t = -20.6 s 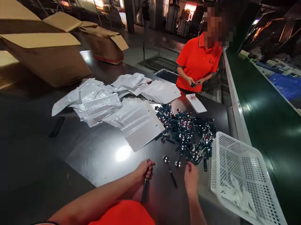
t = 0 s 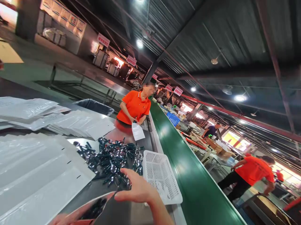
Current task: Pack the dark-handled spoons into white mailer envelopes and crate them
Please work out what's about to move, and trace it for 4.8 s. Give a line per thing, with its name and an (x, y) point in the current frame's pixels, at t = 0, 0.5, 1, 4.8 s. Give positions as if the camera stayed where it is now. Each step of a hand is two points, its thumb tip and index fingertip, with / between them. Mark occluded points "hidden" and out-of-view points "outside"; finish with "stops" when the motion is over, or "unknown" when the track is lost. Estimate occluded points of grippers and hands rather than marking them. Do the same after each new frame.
right hand: (106, 208)/(115, 174) (99, 220)/outside (100, 204)/(99, 201) unknown

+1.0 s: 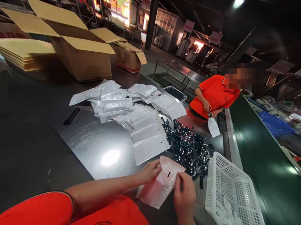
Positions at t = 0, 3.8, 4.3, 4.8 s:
white bubble mailer envelope: (160, 182) (117, 109) (116, 114) (116, 114)
white bubble mailer envelope: (150, 148) (150, 148) (150, 146) (141, 157)
left hand: (162, 169)/(162, 169) (111, 101)/(111, 97) (150, 161)/(155, 154) (139, 179)/(148, 168)

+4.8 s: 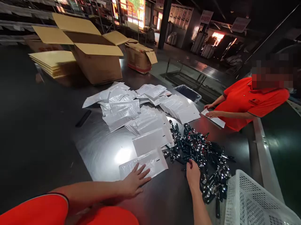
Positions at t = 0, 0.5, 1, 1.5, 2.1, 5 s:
left hand: (142, 190)/(152, 178) (149, 177)/(152, 174) (149, 172)/(153, 172) (148, 173)/(153, 171) (148, 172)/(153, 171) (156, 169)/(151, 168)
right hand: (189, 162)/(188, 160) (188, 151)/(185, 151) (194, 157)/(190, 146) (194, 153)/(189, 150) (195, 157)/(189, 152) (141, 192)/(145, 188)

